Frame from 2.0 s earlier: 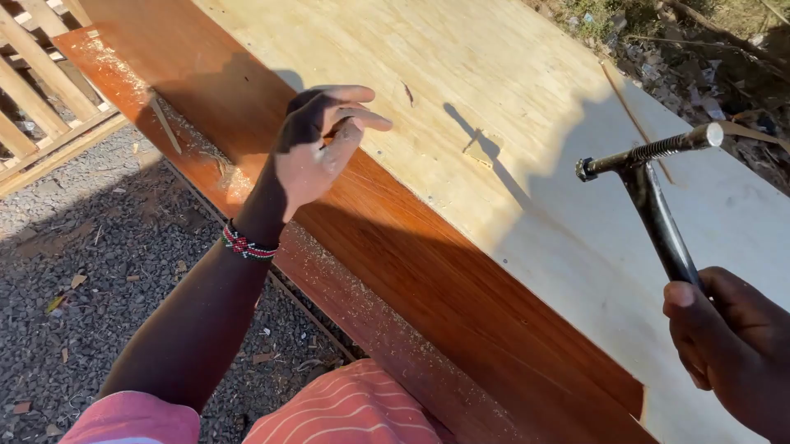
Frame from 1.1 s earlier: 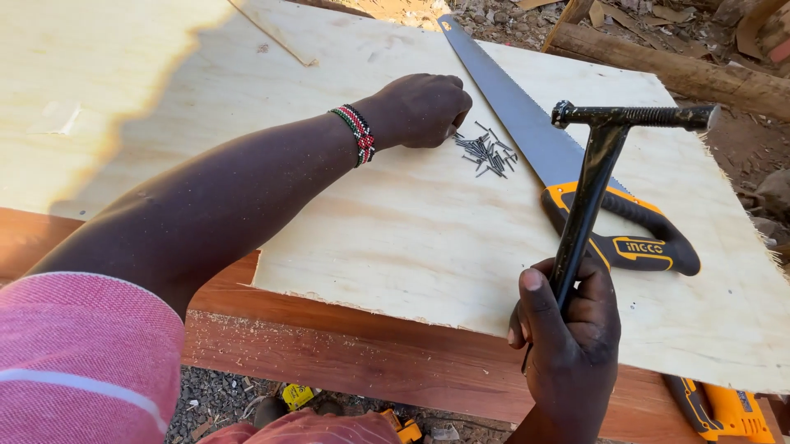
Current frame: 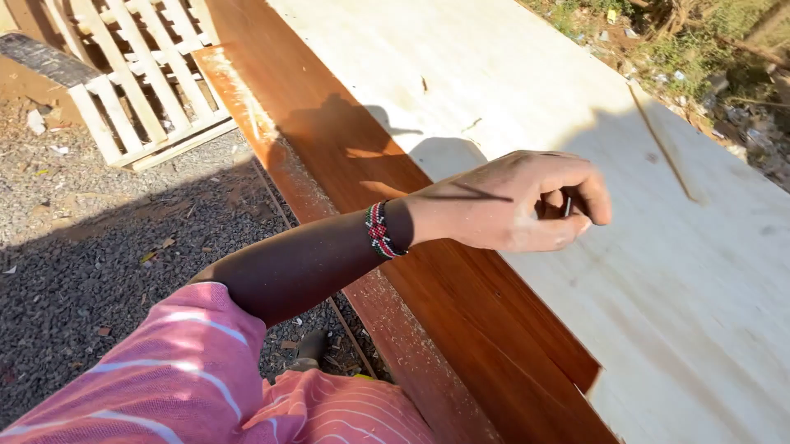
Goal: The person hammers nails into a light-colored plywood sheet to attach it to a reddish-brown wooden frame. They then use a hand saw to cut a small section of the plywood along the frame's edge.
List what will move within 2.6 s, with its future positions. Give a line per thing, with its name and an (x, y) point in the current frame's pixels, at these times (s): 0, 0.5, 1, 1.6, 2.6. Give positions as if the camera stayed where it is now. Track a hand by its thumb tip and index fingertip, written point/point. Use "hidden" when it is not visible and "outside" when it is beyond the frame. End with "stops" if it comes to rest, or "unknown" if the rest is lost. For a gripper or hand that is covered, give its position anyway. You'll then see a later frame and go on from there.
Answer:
black metal hammer: hidden hidden hidden (512, 99) (441, 194)
small nail: (568, 206) (472, 170) (399, 142) (393, 157) hidden
left hand: (575, 222)/(593, 221) (378, 103)/(391, 102) (394, 135)/(399, 145) (391, 148)/(391, 167) (397, 184)/(390, 80)

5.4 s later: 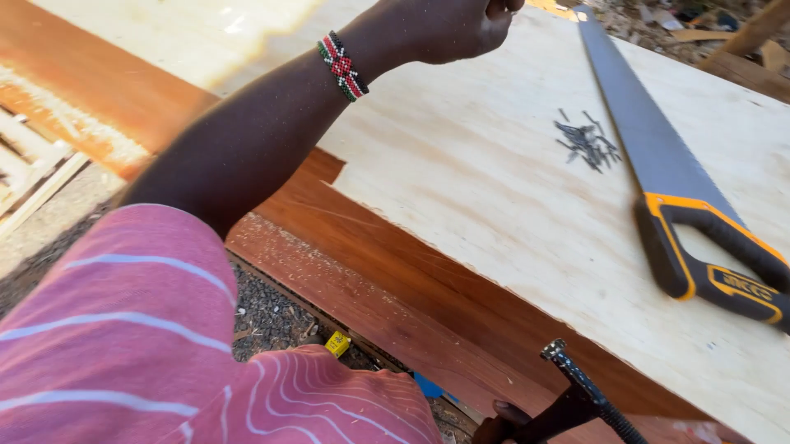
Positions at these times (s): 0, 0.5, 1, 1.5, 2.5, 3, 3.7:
black metal hammer: hidden hidden hidden (349, 223) (332, 247) (377, 215) (401, 183)
small nail: hidden (149, 180) (195, 229) (205, 231) (190, 241) (174, 268) (174, 268)
left hand: (504, 29)/(495, 32) (179, 184)/(187, 157) (250, 215)/(256, 218) (260, 220)/(269, 221) (254, 235)/(261, 238) (250, 257)/(257, 206) (251, 270)/(251, 208)

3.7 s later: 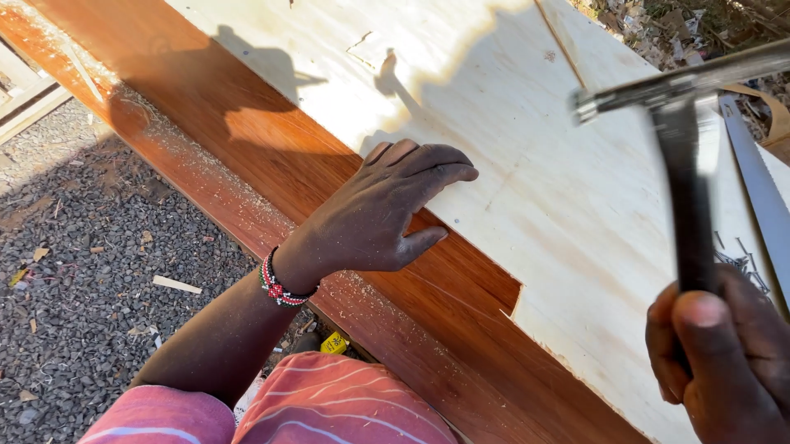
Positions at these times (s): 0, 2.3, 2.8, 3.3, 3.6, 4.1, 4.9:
black metal hammer: (686, 185) hidden hidden (652, 357) (683, 336) (586, 334) (611, 333)
small nail: hidden (376, 118) (499, 282) (510, 286) (509, 283) (499, 292) (508, 308)
left hand: (449, 234)/(478, 174) (398, 132)/(404, 112) (497, 278)/(496, 285) (509, 283)/(504, 291) (509, 282)/(502, 291) (506, 290)/(502, 290) (491, 308)/(522, 265)

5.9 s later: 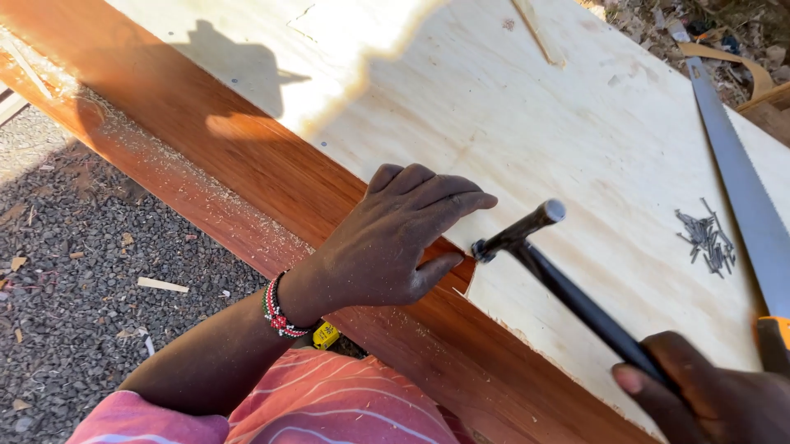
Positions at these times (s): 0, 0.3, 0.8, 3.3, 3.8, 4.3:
black metal hammer: (562, 290) (553, 281) (615, 229) (526, 139) stops
hand saw with orange and black handle: (755, 222) (755, 222) (755, 222) hidden hidden (387, 211)
left hand: (454, 263)/(488, 200) (457, 262)/(493, 201) (456, 217)/(468, 213) (432, 261)/(379, 199) (427, 278)/(369, 208) (403, 287)/(345, 231)
right hand: (620, 363)/(647, 380) (594, 359)/(640, 391) (629, 290)/(650, 292) unknown

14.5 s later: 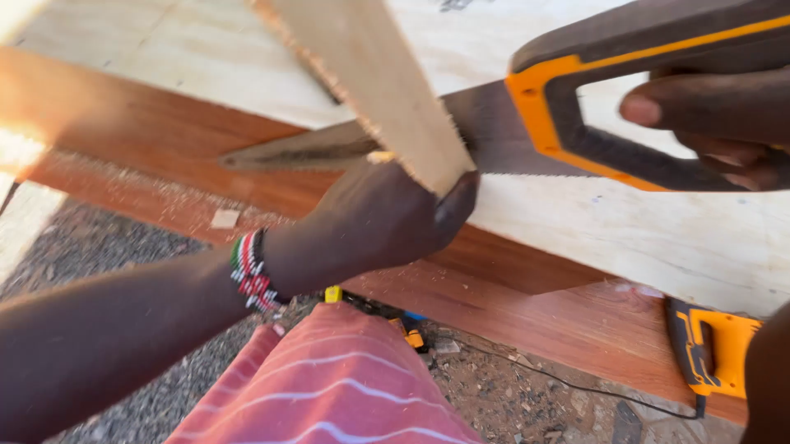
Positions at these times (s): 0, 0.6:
hand saw with orange and black handle: (506, 130) (547, 153)
narrow plywood strip: (370, 80) (183, 231)
left hand: (465, 207)/(462, 203) (317, 236)/(307, 285)
right hand: (626, 115)/(752, 149) (691, 155)/(779, 206)

